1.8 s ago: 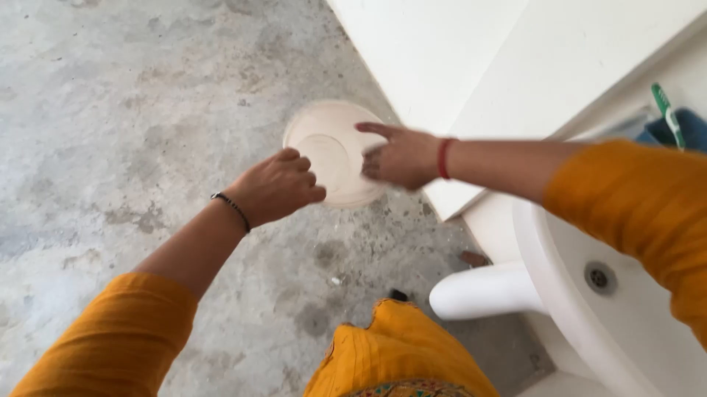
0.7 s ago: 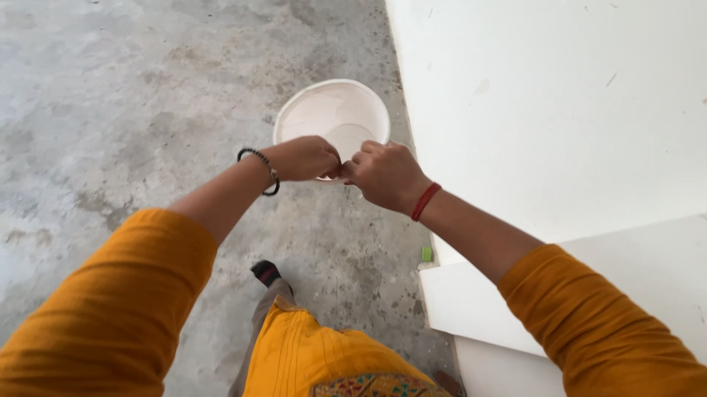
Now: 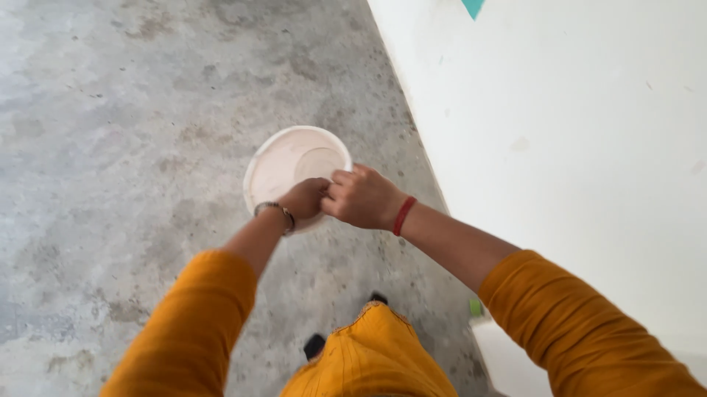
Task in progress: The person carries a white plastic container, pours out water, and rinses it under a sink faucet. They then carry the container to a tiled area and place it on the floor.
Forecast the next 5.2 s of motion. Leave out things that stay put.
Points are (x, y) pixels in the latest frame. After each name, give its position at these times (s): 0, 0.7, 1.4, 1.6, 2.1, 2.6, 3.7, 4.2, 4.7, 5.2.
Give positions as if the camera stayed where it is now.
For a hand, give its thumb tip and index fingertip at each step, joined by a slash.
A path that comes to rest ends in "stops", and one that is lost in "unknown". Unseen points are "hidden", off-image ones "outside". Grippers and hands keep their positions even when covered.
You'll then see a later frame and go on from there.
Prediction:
white plastic container: (297, 176) (312, 75) (227, 32) (187, 8) outside outside outside outside outside outside
left hand: (331, 200)/(337, 195) (274, 95)/(275, 92) (210, 16)/(178, 29) outside/(149, 18) outside outside outside outside outside outside
right hand: (333, 199)/(342, 204) (346, 97)/(346, 95) (232, 57)/(240, 51) (187, 33)/(195, 28) (151, 12)/(160, 24) (200, 39)/(173, 24) outside outside outside outside

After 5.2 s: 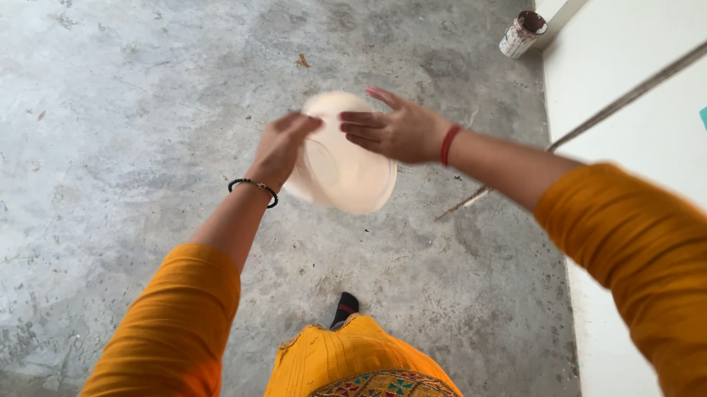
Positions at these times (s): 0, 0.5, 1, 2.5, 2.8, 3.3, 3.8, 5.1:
white plastic container: (340, 154) (349, 127) (354, 128) outside outside outside outside outside
left hand: (317, 121)/(321, 123) (310, 97)/(269, 90) (305, 174)/(337, 145) outside outside outside outside outside
right hand: (370, 150)/(340, 141) (373, 164)/(369, 173) (382, 150)/(393, 156) outside outside outside outside outside

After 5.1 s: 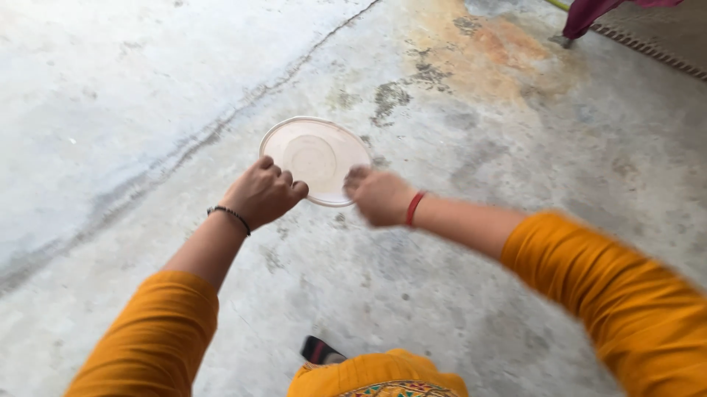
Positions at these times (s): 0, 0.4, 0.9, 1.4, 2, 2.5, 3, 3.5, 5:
white plastic container: (315, 160) (255, 139) (218, 77) (265, 50) outside outside outside outside outside
left hand: (286, 190)/(285, 193) (269, 175)/(274, 179) (258, 124)/(258, 129) (273, 93)/(270, 91) (182, 43)/(179, 45) (128, 5)/(140, 7) outside outside outside
right hand: (356, 206)/(350, 187) (284, 170)/(288, 171) (255, 89)/(264, 92) (288, 66)/(293, 67) (197, 15)/(201, 17) outside outside outside outside

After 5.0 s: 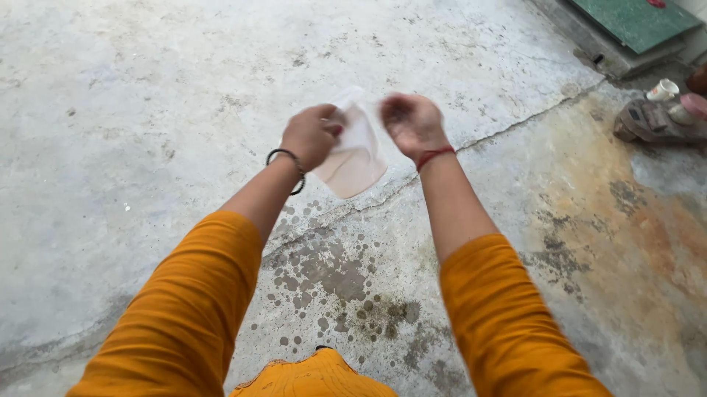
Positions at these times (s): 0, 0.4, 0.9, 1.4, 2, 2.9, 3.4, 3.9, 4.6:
white plastic container: (348, 146) (362, 120) (329, 125) (362, 120) (322, 120) (365, 169) (333, 182) (357, 173) (316, 186)
left hand: (338, 129)/(344, 119) (336, 106)/(347, 107) (346, 162)/(351, 164) (386, 158)/(392, 162) (321, 153)/(331, 157) (343, 149)/(366, 128) (307, 150)/(332, 134) (334, 143)/(364, 125) (289, 168)/(294, 133)
right hand: (402, 99)/(394, 101) (317, 164)/(345, 94) (395, 134)/(378, 131) (440, 140)/(439, 135) (334, 183)/(325, 151) (318, 143)/(304, 134) (363, 200)/(348, 189) (383, 175)/(372, 154) (318, 230)/(311, 233)

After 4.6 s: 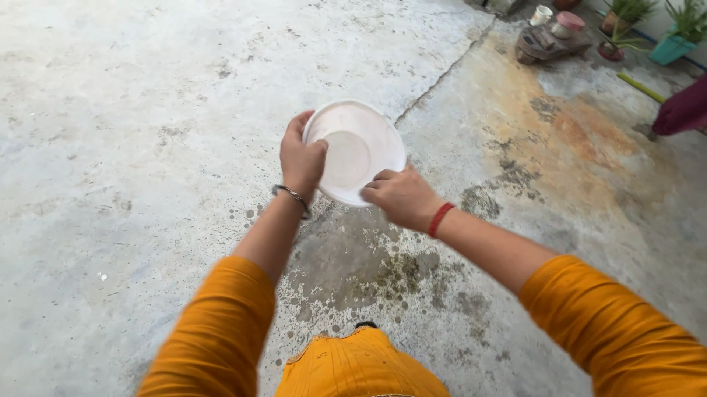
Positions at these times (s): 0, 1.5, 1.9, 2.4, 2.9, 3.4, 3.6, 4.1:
white plastic container: (353, 152) (436, 108) (497, 49) (459, 79) (445, 109) (368, 141) (316, 168) (180, 282)
left hand: (322, 146)/(312, 114) (374, 131)/(359, 129) (406, 110)/(389, 110) (410, 109)/(393, 107) (390, 126)/(373, 122) (339, 145)/(306, 147) (244, 177)/(251, 184) outside
right hand: (372, 188)/(364, 195) (484, 113)/(462, 118) (516, 91)/(502, 81) (504, 99)/(489, 95) (490, 122)/(478, 121) (398, 188)/(390, 184) (343, 208)/(344, 204) (209, 213)/(212, 219)

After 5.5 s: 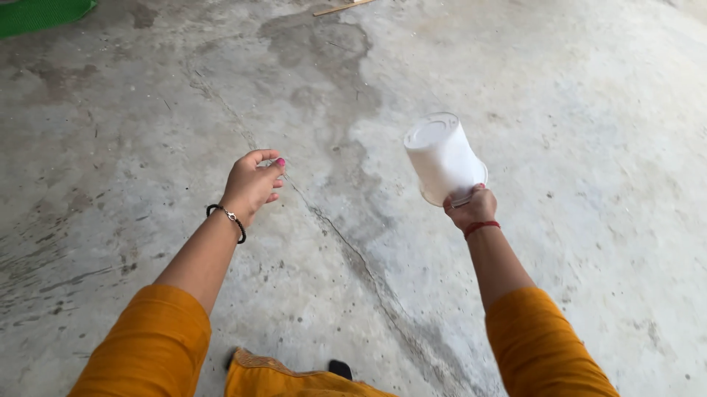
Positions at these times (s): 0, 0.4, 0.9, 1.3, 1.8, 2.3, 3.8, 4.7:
white plastic container: (445, 160) (323, 89) (273, 60) (263, 46) outside outside outside outside
left hand: (283, 163)/(279, 157) (237, 119)/(227, 99) (140, 62)/(137, 49) (66, 31)/(63, 22) outside outside outside outside
right hand: (472, 187)/(468, 183) (335, 138)/(327, 137) (301, 74)/(296, 74) (288, 60)/(287, 61) outside outside outside outside

